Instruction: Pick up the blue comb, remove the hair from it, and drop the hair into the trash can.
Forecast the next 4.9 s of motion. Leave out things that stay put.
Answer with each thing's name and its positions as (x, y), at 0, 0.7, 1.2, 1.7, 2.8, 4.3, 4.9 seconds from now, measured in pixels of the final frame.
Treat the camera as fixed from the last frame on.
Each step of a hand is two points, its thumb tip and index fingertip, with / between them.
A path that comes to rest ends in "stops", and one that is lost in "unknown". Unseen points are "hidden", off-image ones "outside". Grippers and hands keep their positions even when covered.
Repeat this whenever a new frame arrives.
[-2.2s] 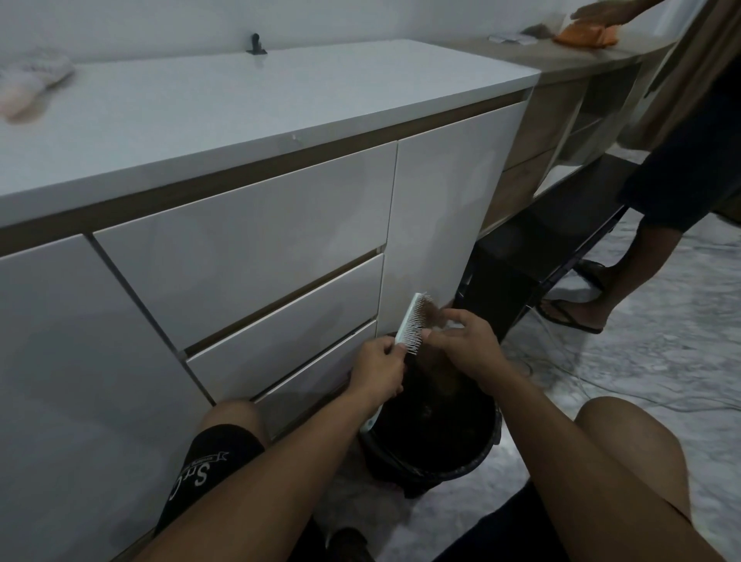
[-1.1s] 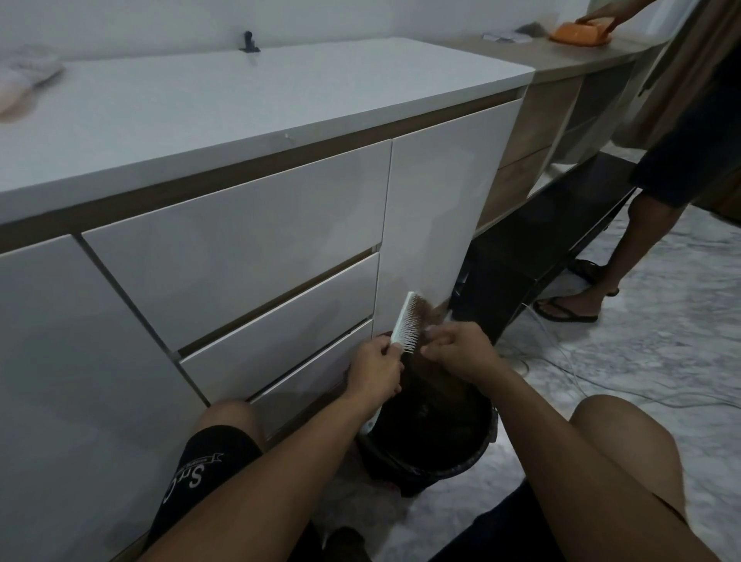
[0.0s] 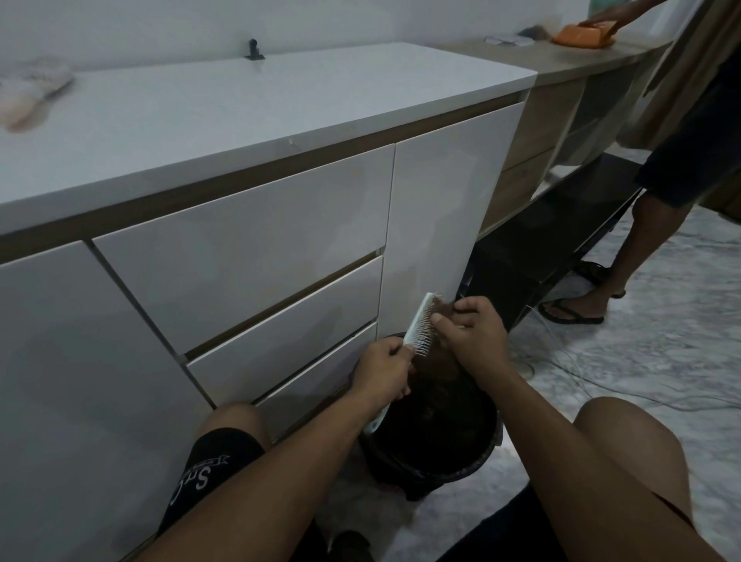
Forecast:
light blue comb: (406, 349) (403, 343) (396, 343) (391, 345) (399, 347) (407, 347) (404, 349)
clump of brown hair: (441, 313) (436, 313) (432, 309) (420, 316) (429, 313) (442, 309) (444, 324)
left hand: (409, 342)/(418, 355) (406, 338)/(415, 348) (399, 338)/(406, 350) (393, 339)/(401, 353) (401, 340)/(408, 354) (409, 341)/(413, 355) (406, 344)/(410, 350)
right hand: (435, 316)/(451, 310) (414, 344)/(431, 315) (436, 333)/(443, 315) (430, 336)/(429, 328) (431, 338)/(436, 339) (437, 315)/(448, 305) (448, 316)/(445, 319)

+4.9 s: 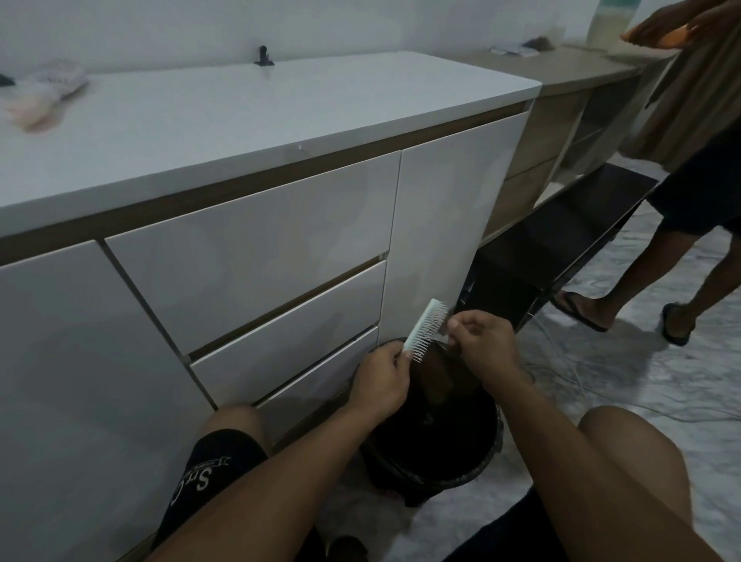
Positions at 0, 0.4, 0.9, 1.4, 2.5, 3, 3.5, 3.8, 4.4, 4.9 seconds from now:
light blue comb: (406, 355) (411, 344) (408, 345) (395, 342) (411, 343) (411, 350) (419, 357) (417, 343) (389, 331) (402, 351)
clump of brown hair: (446, 330) (442, 333) (434, 342) (436, 333) (463, 348) hidden hidden hidden hidden hidden
left hand: (408, 349)/(412, 355) (412, 339)/(414, 349) (409, 339)/(415, 344) (396, 336)/(397, 343) (417, 336)/(415, 345) (415, 343)/(416, 351) (423, 349)/(423, 358) (419, 335)/(415, 343) (389, 325)/(386, 331) (402, 338)/(406, 346)
right hand: (451, 322)/(447, 325) (437, 329)/(437, 331) (427, 347)/(434, 348) (439, 350)/(438, 352) (468, 355)/(462, 353) (460, 366)/(448, 343) (446, 351)/(444, 329) (445, 339)/(437, 339) (460, 348)/(454, 350) (457, 349)/(451, 341)

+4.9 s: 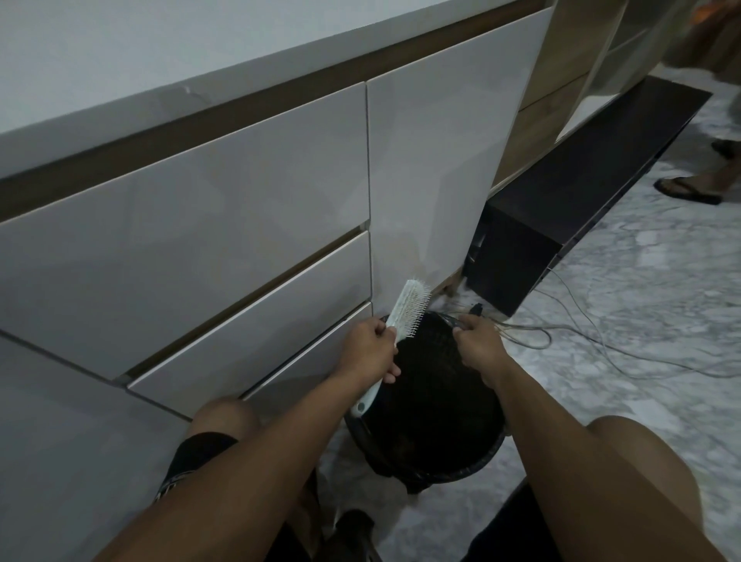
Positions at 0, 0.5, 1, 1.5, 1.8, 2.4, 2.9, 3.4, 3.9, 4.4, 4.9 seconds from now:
light blue comb: (391, 342) (405, 352) (413, 354) (409, 341) (403, 347) (398, 352) (408, 357) (404, 355) (414, 361) (423, 366) (405, 352)
left hand: (390, 327)/(396, 336) (414, 353)/(414, 353) (422, 355)/(424, 351) (418, 353)/(420, 328) (414, 358)/(417, 324) (404, 345)/(404, 338) (410, 359)/(411, 349) (411, 355)/(408, 337) (420, 366)/(421, 340) (430, 374)/(433, 344) (410, 354)/(408, 331)
right hand: (459, 332)/(453, 320) (410, 335)/(437, 289) (435, 306)/(439, 294) (407, 328)/(443, 275) (423, 312)/(434, 307) (436, 313)/(444, 300) (431, 315)/(435, 313) (437, 312)/(445, 299) (441, 303)/(458, 299) (471, 298)/(469, 303) (490, 287)/(486, 292)

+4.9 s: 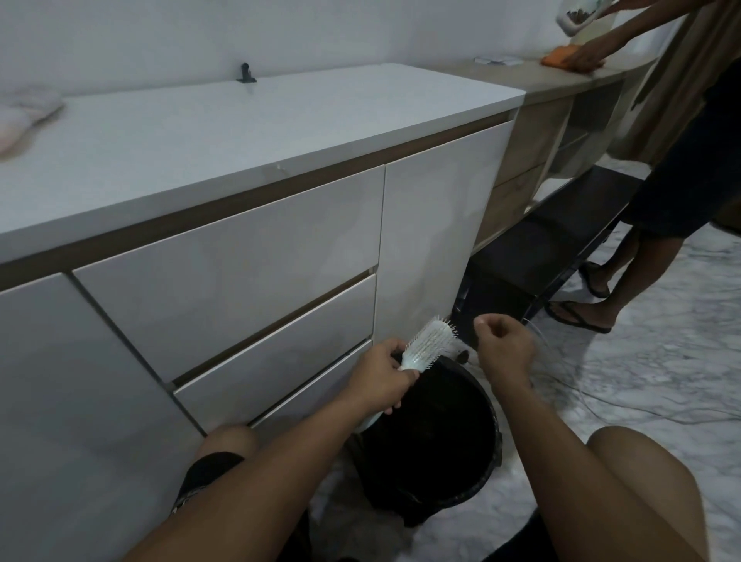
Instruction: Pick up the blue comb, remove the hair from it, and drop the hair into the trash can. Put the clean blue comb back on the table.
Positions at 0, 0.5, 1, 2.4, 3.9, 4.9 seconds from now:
light blue comb: (410, 370) (401, 370) (397, 373) (399, 381) (378, 319) (148, 80)
left hand: (414, 371)/(412, 353) (402, 381)/(408, 362) (397, 385)/(404, 363) (399, 396)/(405, 386) (387, 337)/(376, 314) (149, 109)/(154, 93)
right hand: (477, 318)/(474, 321) (441, 327)/(441, 330) (425, 350)/(423, 347) (445, 333)/(441, 336) (417, 304)/(422, 276) (215, 45)/(208, 39)

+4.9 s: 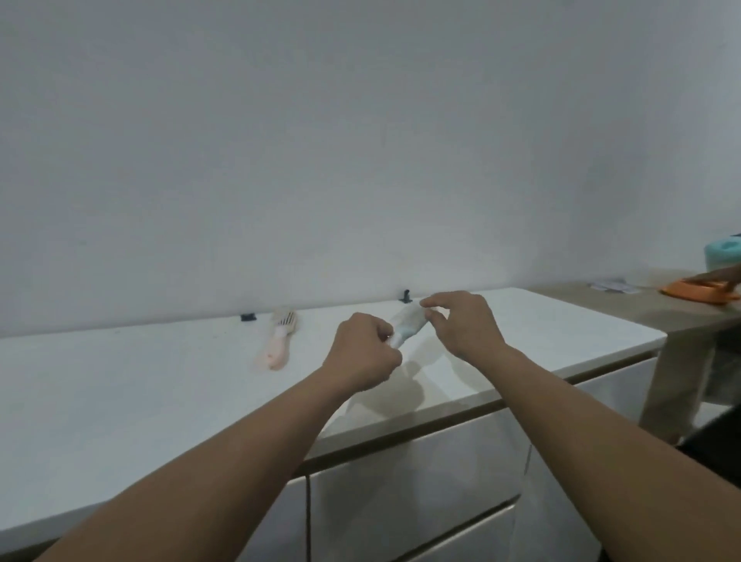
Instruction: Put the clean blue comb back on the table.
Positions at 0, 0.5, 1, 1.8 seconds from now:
light blue comb: (394, 340) (348, 335) (339, 331) (340, 332)
left hand: (387, 356)/(394, 347) (340, 345)/(339, 350) (339, 338)/(332, 338) (347, 357)/(328, 335)
right hand: (429, 311)/(421, 305) (367, 319)/(358, 312) (348, 318)/(350, 309) (369, 340)/(377, 339)

